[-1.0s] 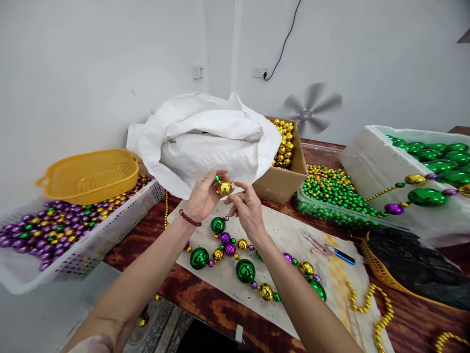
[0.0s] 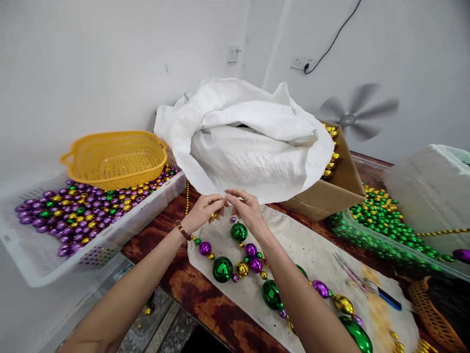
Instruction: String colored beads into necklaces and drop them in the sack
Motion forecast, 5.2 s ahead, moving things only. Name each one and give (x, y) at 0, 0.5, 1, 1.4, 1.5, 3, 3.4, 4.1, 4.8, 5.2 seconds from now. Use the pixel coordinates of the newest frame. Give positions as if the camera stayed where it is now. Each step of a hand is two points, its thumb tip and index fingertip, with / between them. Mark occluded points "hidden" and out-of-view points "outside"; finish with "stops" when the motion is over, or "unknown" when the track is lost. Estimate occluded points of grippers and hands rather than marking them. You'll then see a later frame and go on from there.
green, purple and gold bead necklace: (264, 277) (269, 280) (269, 263) stops
large gold bead: (214, 215) (209, 220) (205, 219) (202, 218) stops
thin beading needle: hidden hidden (229, 236) (210, 229) hidden (205, 232) (207, 232) (206, 233) (206, 236) hidden
left hand: (227, 202)/(227, 209) (225, 210)/(224, 215) (207, 213)/(210, 211) (199, 217)/(206, 212) (195, 227)/(203, 222) (203, 240)/(207, 234) (205, 241)/(209, 235) (203, 242)/(208, 236) (203, 243)/(210, 239) (200, 243)/(209, 238)
right hand: (227, 197)/(225, 197) (280, 199)/(276, 206) (227, 217)/(225, 220) (209, 211)/(211, 216) (203, 210)/(205, 215) (208, 233)/(211, 239) (209, 232)/(212, 238) (207, 233)/(209, 239) (207, 233)/(209, 237) (225, 219)/(226, 226)

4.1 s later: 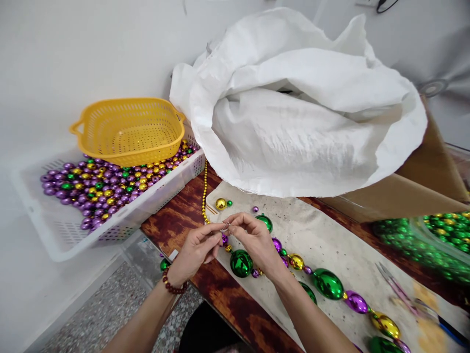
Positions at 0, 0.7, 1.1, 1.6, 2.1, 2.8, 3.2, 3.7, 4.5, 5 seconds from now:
large gold bead: (221, 204) (221, 204) (221, 204) (221, 204) (222, 201) (209, 192) (202, 187) (207, 190) (241, 212) (238, 220)
small green bead: (229, 203) (229, 203) (229, 203) (229, 203) (229, 203) (229, 203) (229, 203) (229, 203) (218, 197) (209, 192)
thin beading needle: (227, 226) (226, 228) hidden hidden hidden hidden (240, 227) (240, 229) (248, 220) (228, 215)
left hand: (223, 235)/(228, 227) (223, 236)/(230, 230) (218, 234)/(229, 229) (220, 230)/(229, 230) (224, 204)/(227, 197) (207, 191)/(210, 185) (199, 184)/(202, 181) (205, 188)/(207, 182) (230, 207)/(236, 207) (210, 189)/(213, 188)
right hand: (228, 226)/(230, 233) (229, 226)/(229, 229) (250, 212)/(249, 219) (235, 228)/(228, 227) (259, 230)/(253, 234) (254, 232)/(247, 234) (253, 233)/(247, 237) (249, 233)/(244, 238) (251, 225)/(245, 227) (250, 232)/(243, 234)

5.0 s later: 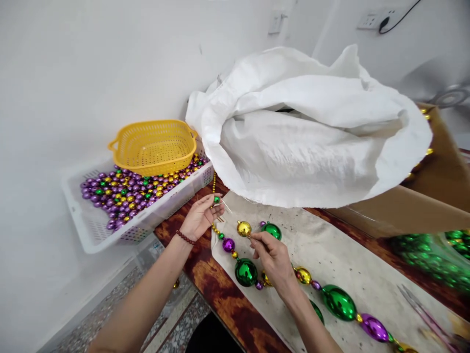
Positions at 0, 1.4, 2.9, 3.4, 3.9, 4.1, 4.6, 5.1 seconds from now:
green, purple and gold bead necklace: (304, 280) (300, 291) (291, 280) (291, 280) (286, 238) (294, 248) (340, 303) outside
small green bead: (217, 200) hidden (241, 215) (241, 215) (241, 215) (241, 215) (241, 215) (231, 226)
left hand: (217, 197)/(220, 196) (255, 212)/(255, 219) (224, 197)/(229, 194) (237, 163)/(246, 153) (229, 158)/(226, 153) unknown
right hand: (253, 239)/(247, 241) (257, 210)/(255, 212) (247, 222)/(246, 233) (248, 193)/(248, 199) (251, 201)/(252, 207) (252, 202)/(252, 208) (249, 203)/(249, 208) (239, 200)/(238, 210)

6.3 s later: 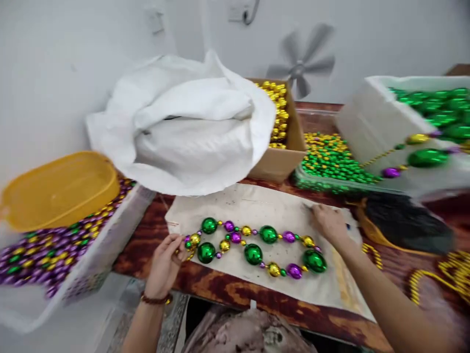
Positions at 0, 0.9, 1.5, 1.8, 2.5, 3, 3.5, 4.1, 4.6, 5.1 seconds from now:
green, purple and gold bead necklace: (250, 247) (230, 253) (233, 255) (235, 251) (239, 254) (237, 260) (240, 255) (241, 251) stops
large gold bead: (195, 239) (194, 242) (195, 241) (192, 242) (192, 239) (192, 237) (190, 238) (186, 235) (196, 239) (196, 240)
pink thread snips: (311, 209) (172, 220) (176, 219) (263, 202) (296, 214) stops
left hand: (182, 240)/(179, 241) (174, 245)/(175, 249) (173, 247)/(174, 250) (173, 246)/(174, 246) (170, 241)/(170, 244) (174, 240)/(176, 240) (174, 241)/(174, 242) (172, 243)/(171, 241) (174, 238)/(175, 237) (170, 236)/(169, 237)
right hand: (312, 214)/(308, 215) (178, 221)/(182, 226) (180, 221)/(180, 222) (260, 208)/(257, 205) (177, 234)/(171, 228) (171, 235)/(172, 241) (174, 219)/(169, 217) (177, 253)/(185, 256) (178, 244)/(174, 250) (175, 238)/(172, 243)

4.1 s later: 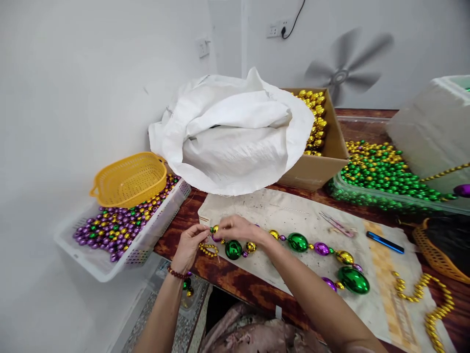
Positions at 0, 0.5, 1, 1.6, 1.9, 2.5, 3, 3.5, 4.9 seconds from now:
large gold bead: (217, 230) (226, 236) (226, 236) (227, 236) (226, 239) (222, 236) (228, 239) (232, 230) hidden
small green bead: (212, 230) (217, 232) (217, 232) (218, 232) (217, 233) (220, 232) (223, 232) (226, 227) hidden
left hand: (212, 232)/(210, 230) (213, 227)/(213, 227) (210, 225)/(207, 227) (213, 228)/(213, 229) (214, 226)/(214, 227) (190, 219)/(190, 213) (211, 239)/(211, 245) (208, 211)/(207, 220) unknown
right hand: (214, 242)/(220, 246) (215, 234)/(211, 239) (213, 228)/(210, 233) (215, 234)/(209, 237) (214, 235)/(212, 240) (236, 226)/(228, 228) (238, 226)/(233, 228) (236, 218)/(234, 226) unknown

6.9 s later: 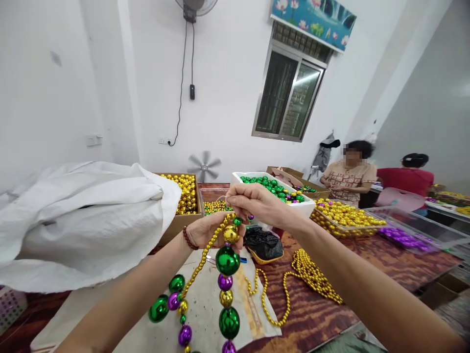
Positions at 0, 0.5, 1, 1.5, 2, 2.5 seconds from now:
green, purple and gold bead necklace: (217, 289) (234, 288) (232, 237) (242, 230) (215, 240) (193, 267)
large gold bead: (231, 234) (241, 193) (252, 150) (251, 146) (224, 158) (203, 222)
small green bead: (237, 222) (255, 190) (265, 126) (248, 127) (230, 143) hidden
left hand: (229, 215)/(244, 225) (270, 202)/(265, 194) (284, 141)/(287, 133) (250, 112)/(243, 132) (231, 129)/(229, 131) (218, 203)/(214, 203)
right hand: (226, 200)/(235, 211) (250, 170)/(250, 181) (269, 88)/(259, 104) (239, 91)/(234, 101) (225, 115)/(221, 124) (207, 193)/(208, 199)

